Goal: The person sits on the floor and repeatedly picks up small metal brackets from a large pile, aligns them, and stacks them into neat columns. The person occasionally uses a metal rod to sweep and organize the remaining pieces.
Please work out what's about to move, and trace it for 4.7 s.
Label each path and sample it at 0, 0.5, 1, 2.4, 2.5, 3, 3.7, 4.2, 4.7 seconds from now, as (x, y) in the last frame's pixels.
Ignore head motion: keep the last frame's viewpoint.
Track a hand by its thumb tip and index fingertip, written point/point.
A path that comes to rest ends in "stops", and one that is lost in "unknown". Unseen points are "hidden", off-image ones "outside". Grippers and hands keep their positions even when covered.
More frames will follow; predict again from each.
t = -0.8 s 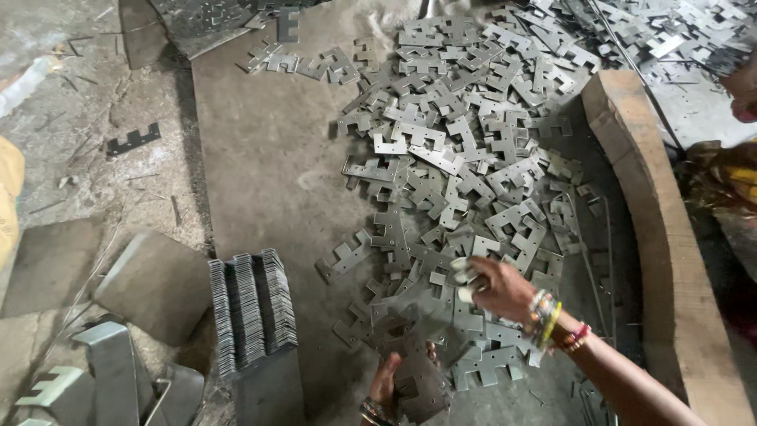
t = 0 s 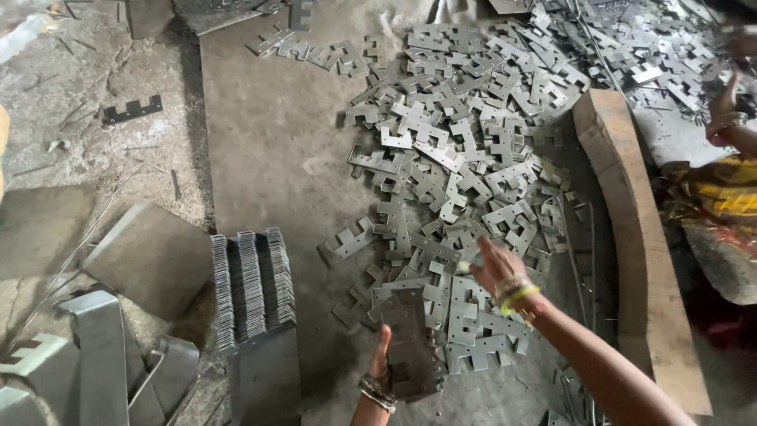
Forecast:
bunch of notched metal brackets: (406, 340) (410, 349) (410, 353) (376, 358) (377, 355) (378, 355) (335, 337) (296, 344) (295, 323)
notched metal bracket: hidden hidden hidden (487, 290) (488, 281) (385, 327) hidden hidden hidden
left hand: (386, 324)/(417, 326) (393, 326)/(397, 314) (402, 327)/(404, 314) (345, 336)/(390, 330) (346, 337)/(391, 329) (354, 327)/(377, 316) (331, 363)/(327, 316) (282, 375)/(245, 321) (286, 357)/(243, 310)
right hand: (467, 274)/(473, 251) (473, 256)/(488, 236) (497, 258)/(496, 236) (471, 299)/(496, 293) (473, 300)/(496, 295) (407, 339)/(402, 312) (323, 360)/(348, 304) (324, 354)/(318, 315) (307, 343)/(330, 279)

